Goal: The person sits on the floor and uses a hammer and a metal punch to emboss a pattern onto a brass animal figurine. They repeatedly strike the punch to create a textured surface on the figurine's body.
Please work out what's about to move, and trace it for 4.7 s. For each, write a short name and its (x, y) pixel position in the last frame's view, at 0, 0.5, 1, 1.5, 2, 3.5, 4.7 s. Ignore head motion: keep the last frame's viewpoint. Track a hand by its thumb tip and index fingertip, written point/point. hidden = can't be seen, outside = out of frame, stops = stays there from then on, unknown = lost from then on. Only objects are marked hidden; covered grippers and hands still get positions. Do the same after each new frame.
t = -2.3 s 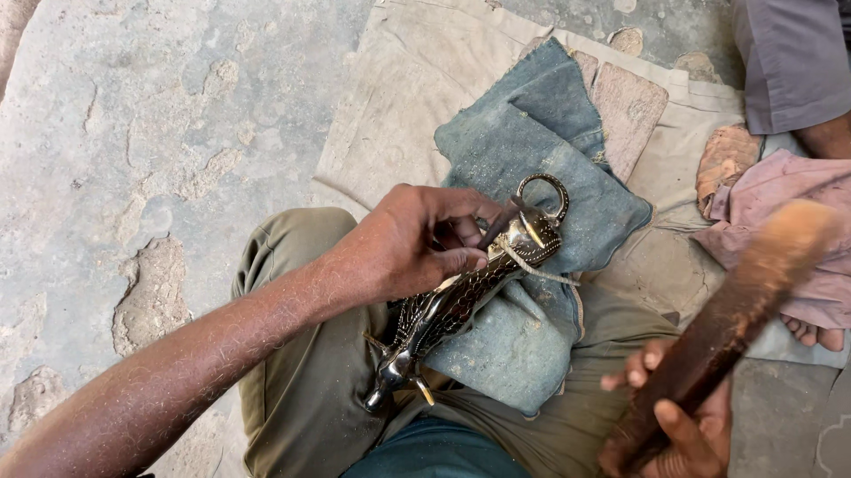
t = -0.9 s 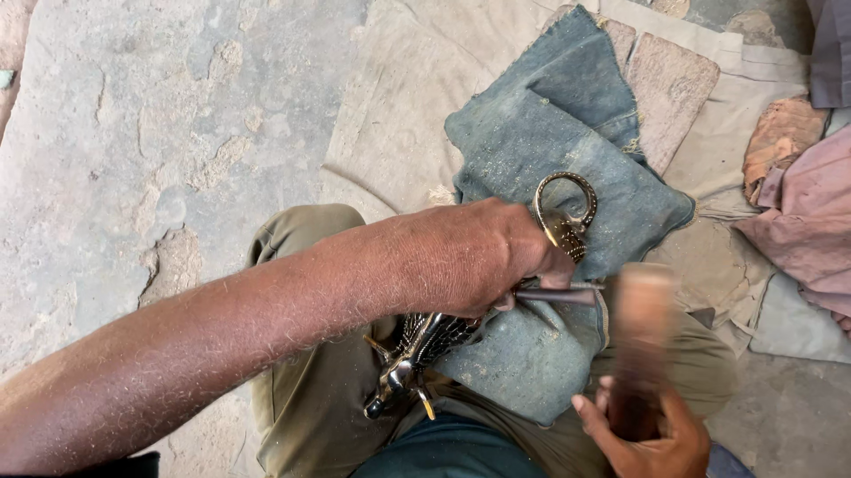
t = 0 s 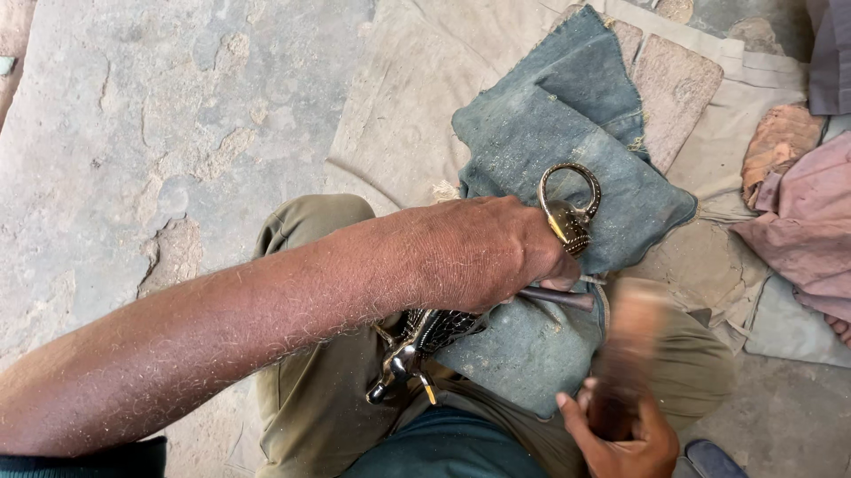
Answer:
wooden mallet stick: (626, 361) (678, 387) (694, 397) (615, 356) (606, 348) (692, 368) (591, 472)
metal punch: (556, 296) (551, 297) (548, 298) (543, 296) (537, 292) (526, 294) (503, 215)
left hand: (521, 281)/(564, 286) (523, 276)/(559, 285) (529, 272)/(553, 286) (515, 267)/(551, 282) (516, 273)/(539, 281) (513, 276)/(539, 284) (478, 244)/(518, 204)
right hand: (575, 404)/(600, 386) (579, 393)/(605, 391) (586, 391)/(609, 390) (564, 405)/(583, 392) (557, 403)/(578, 391) (573, 401)/(592, 399) (619, 437)/(640, 423)

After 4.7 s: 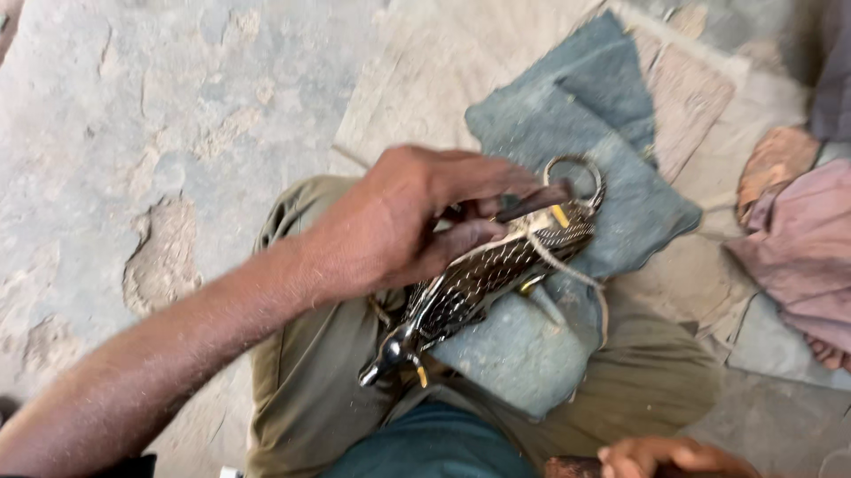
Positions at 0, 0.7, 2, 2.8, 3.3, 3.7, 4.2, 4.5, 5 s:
wooden mallet stick: (585, 469) (827, 204) (750, 177) (805, 143) (650, 182) (734, 320) (764, 315) (789, 329) (709, 194)
metal punch: (529, 204) (528, 204) (517, 205) (477, 203) (507, 200) (544, 229) (560, 216) (539, 213) (531, 210)
left hand: (501, 233)/(546, 195) (510, 236)/(537, 184) (509, 244)/(511, 203) (490, 240)/(460, 225) (505, 243)/(480, 223) (533, 245)/(567, 210) (531, 247)/(564, 210) (508, 243)/(540, 194) (506, 242)/(527, 205)
right hand: (615, 436)/(636, 423) (712, 297)/(746, 244) (703, 298)/(734, 247) (729, 247)/(725, 265) (708, 268)/(697, 194) (587, 333)/(629, 308) (642, 361)/(667, 341) (688, 350)/(727, 318) (692, 298)/(703, 248)

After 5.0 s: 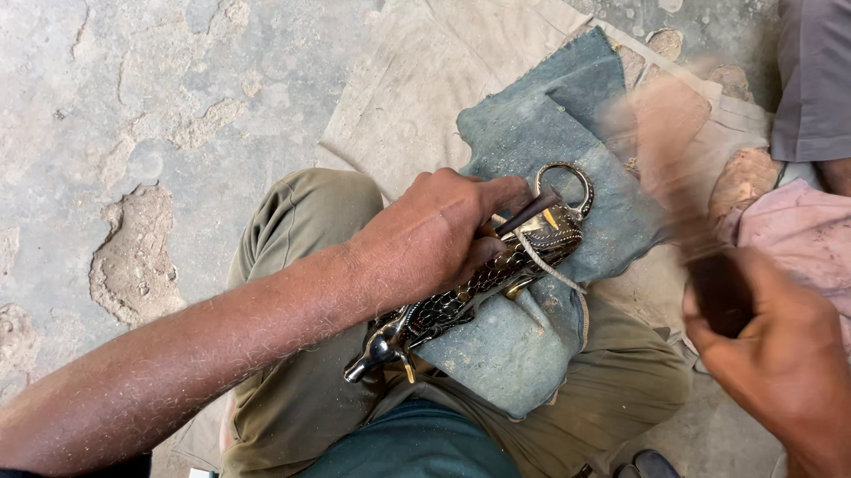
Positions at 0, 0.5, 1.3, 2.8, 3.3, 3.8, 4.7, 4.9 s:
wooden mallet stick: (691, 206) (642, 220) (620, 247) (609, 255) (719, 222) (707, 235) (639, 287) (683, 265)
metal punch: (527, 214) (522, 216) (511, 229) (501, 246) (493, 250) (484, 261) (479, 273) (508, 284)
left hand: (501, 244)/(523, 208) (491, 245)/(523, 204) (484, 258)/(514, 212) (469, 276)/(499, 228) (460, 281)/(493, 237) (453, 292)/(477, 249) (456, 301)/(470, 264) (483, 310)/(506, 275)
right hand: (673, 304)/(684, 257) (657, 310)/(670, 278) (645, 316)/(662, 272) (653, 325)/(676, 289) (633, 314)/(665, 280) (647, 338)/(661, 293) (657, 369)/(679, 323) (663, 343)/(690, 305)

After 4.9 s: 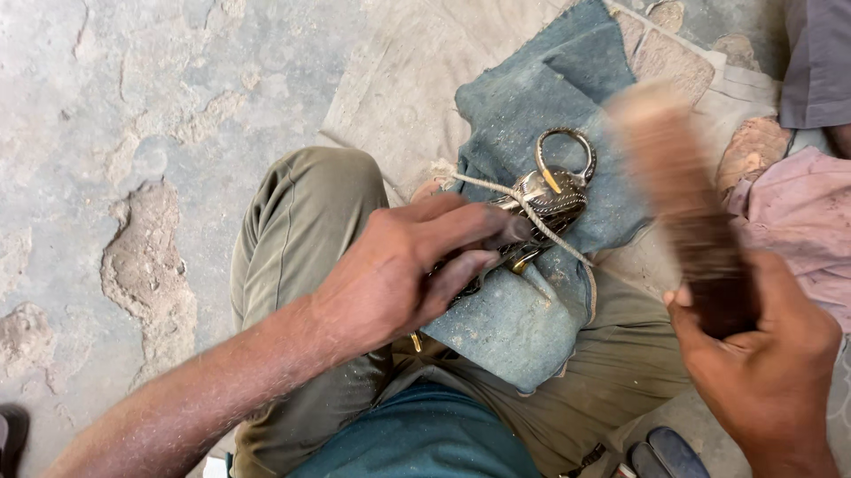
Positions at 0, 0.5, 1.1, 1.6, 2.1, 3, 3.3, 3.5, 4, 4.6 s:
wooden mallet stick: (689, 215) (819, 203) (701, 234) (722, 296) (626, 263) (606, 264) (575, 276) (572, 274) (640, 275) (567, 308)
metal punch: (509, 234) (528, 209) (523, 221) (449, 223) (469, 235) (462, 252) (454, 259) (448, 258) (445, 268) (448, 286)
left hand: (485, 262)/(506, 224) (516, 246)/(510, 219) (524, 256)/(524, 223) (449, 266)/(448, 208) (454, 270)/(465, 222) (444, 285)/(450, 247) (432, 291)/(448, 250) (428, 291)/(443, 248) (426, 299)/(444, 257) (419, 308)/(436, 277)
right hand: (670, 297)/(697, 255) (709, 312)/(753, 275) (734, 325)/(777, 274) (613, 349)/(654, 313) (672, 344)/(704, 288) (630, 361)/(652, 309) (611, 355)/(654, 296) (622, 358)/(653, 305) (620, 360)/(659, 320) (606, 373)/(641, 322)

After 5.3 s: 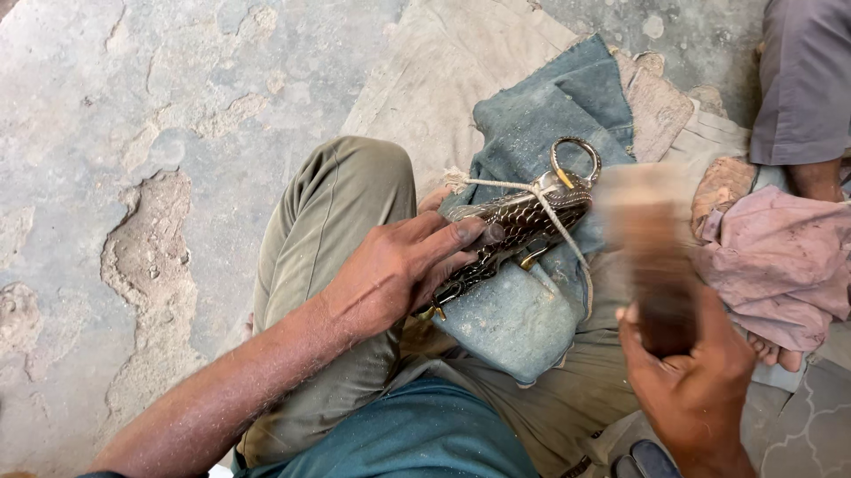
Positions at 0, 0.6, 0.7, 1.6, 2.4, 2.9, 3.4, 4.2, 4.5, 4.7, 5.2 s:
wooden mallet stick: (656, 263) (582, 273) (674, 258) (759, 358) (732, 401) (732, 382) (700, 348) (746, 355) (718, 346) (674, 337) (621, 322)
metal punch: (488, 236) (484, 248) (485, 245) (457, 261) (533, 400) (525, 376) (518, 346) (615, 238) (617, 257) (623, 258) (614, 259)
brass animal figurine: (492, 244) (492, 244) (492, 244) (492, 244) (500, 260) (499, 244) (491, 241) (521, 253) stops
left hand: (465, 264)/(481, 227) (459, 272)/(474, 236) (463, 271)/(475, 237) (454, 288)/(460, 258) (493, 401)/(519, 387) (491, 378)/(525, 368) (481, 351)/(508, 340) (593, 252)/(628, 230) (597, 250)/(627, 247) (603, 246)/(637, 246) (588, 260)/(630, 247)
right hand: (631, 324)/(655, 286) (625, 323)/(657, 273) (630, 333)/(660, 278) (620, 348)/(657, 344) (607, 342)/(631, 335) (603, 328)/(632, 319) (584, 312)/(613, 298) (650, 361)/(693, 329) (619, 365)/(646, 354) (607, 361)/(630, 349) (602, 361)/(618, 342)

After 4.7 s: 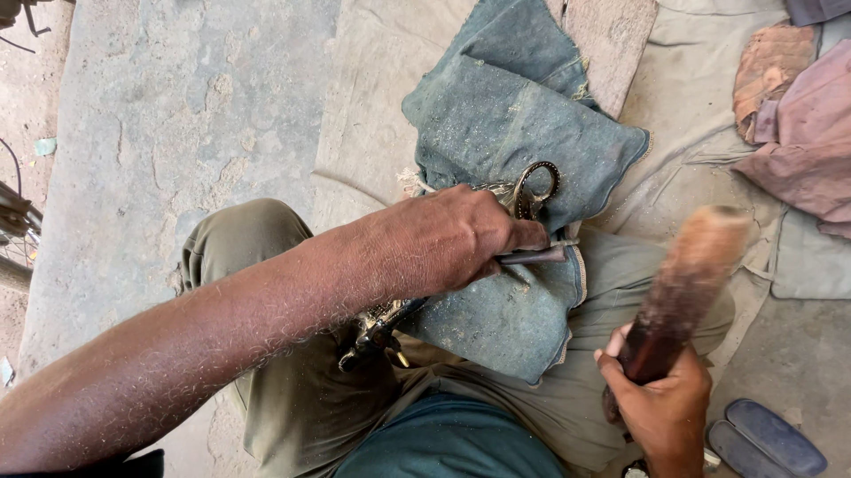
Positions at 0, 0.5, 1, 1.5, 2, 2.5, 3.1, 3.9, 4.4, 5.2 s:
wooden mallet stick: (675, 308) (612, 301) (614, 286) (611, 269) (720, 287) (677, 203) (684, 245) (727, 292) (685, 230) (710, 213)
metal punch: (532, 256) (529, 256) (524, 247) (510, 239) (493, 224) (487, 219) (507, 240) (476, 213) (494, 224) (495, 229)
left hand: (503, 250)/(549, 236) (498, 266)/(547, 237) (495, 268)/(537, 237) (487, 266)/(530, 223) (469, 258)/(510, 209) (465, 258)/(500, 212) (483, 262)/(522, 221) (465, 252)/(483, 198) (473, 261)/(510, 204) (481, 262)/(517, 209)
right hand: (600, 352)/(623, 333) (598, 352)/(612, 326) (604, 342)/(615, 312) (611, 326)/(624, 291) (644, 290)/(679, 262) (637, 292)/(649, 251) (610, 318)/(633, 280) (658, 344)/(696, 311) (638, 311)/(657, 275) (641, 309)/(648, 262)

